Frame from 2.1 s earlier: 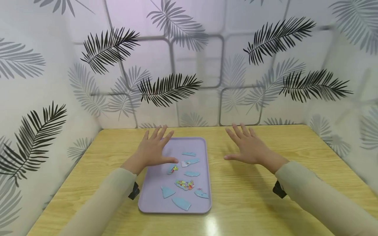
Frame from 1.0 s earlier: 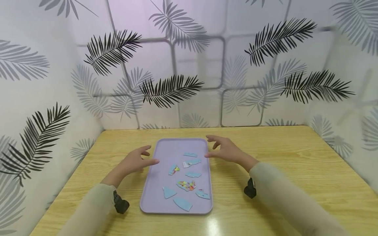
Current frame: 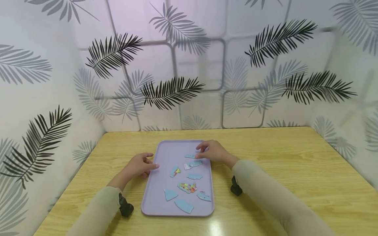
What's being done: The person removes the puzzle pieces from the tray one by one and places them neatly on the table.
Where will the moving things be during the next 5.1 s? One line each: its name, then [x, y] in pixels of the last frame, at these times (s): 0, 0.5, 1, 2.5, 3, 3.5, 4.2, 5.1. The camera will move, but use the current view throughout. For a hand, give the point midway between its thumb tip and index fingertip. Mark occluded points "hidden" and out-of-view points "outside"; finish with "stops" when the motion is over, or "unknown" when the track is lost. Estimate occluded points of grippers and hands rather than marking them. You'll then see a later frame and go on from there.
thin light blue puzzle piece: [191, 157] [191, 157] [190, 156] [191, 154] [197, 148] [209, 142] [222, 137] [226, 137]
right hand: [196, 150] [194, 152] [194, 154] [195, 152] [201, 146] [211, 141] [223, 136] [227, 136]

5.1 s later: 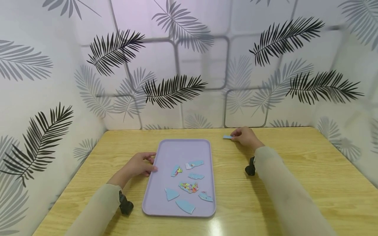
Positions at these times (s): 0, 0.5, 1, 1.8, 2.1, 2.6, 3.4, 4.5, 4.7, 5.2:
right hand: [229, 136] [228, 136] [228, 136] [227, 135] [228, 135] [227, 136] [214, 143] [196, 157] stops

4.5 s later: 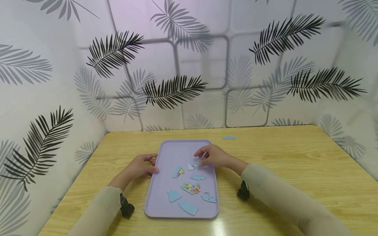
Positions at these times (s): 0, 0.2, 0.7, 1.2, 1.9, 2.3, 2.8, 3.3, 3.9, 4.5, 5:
blue and white puzzle piece: [194, 165] [194, 165] [194, 165] [194, 165] [194, 165] [193, 164] [194, 160] [199, 156] [213, 148] [223, 145] [229, 141]
right hand: [198, 157] [197, 158] [197, 159] [197, 160] [197, 161] [196, 160] [197, 157] [202, 153] [214, 146] [223, 143] [229, 140]

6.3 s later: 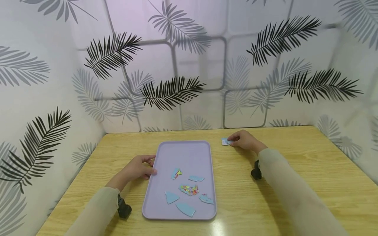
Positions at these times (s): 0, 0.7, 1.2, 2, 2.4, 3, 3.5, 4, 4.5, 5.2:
right hand: [227, 140] [227, 141] [227, 140] [228, 138] [221, 143] [213, 151] [207, 160] [200, 170] [197, 175] [196, 175]

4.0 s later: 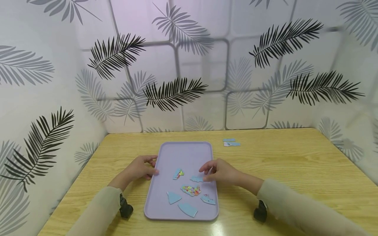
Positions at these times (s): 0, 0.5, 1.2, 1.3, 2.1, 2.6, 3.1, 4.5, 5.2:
wavy light blue puzzle piece: [198, 179] [198, 179] [196, 180] [196, 180] [196, 180] [196, 179] [199, 174] [225, 154] [230, 149]
right hand: [202, 171] [199, 175] [198, 176] [198, 175] [198, 176] [198, 174] [201, 170] [225, 152] [230, 147]

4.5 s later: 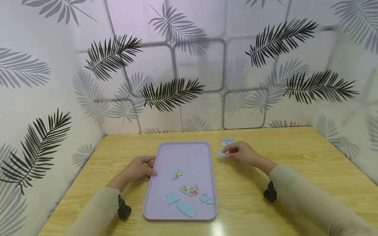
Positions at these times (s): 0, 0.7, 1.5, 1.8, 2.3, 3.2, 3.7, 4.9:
right hand: [223, 151] [228, 147] [226, 146] [227, 146] [227, 146] [227, 146] [227, 146] [206, 150]

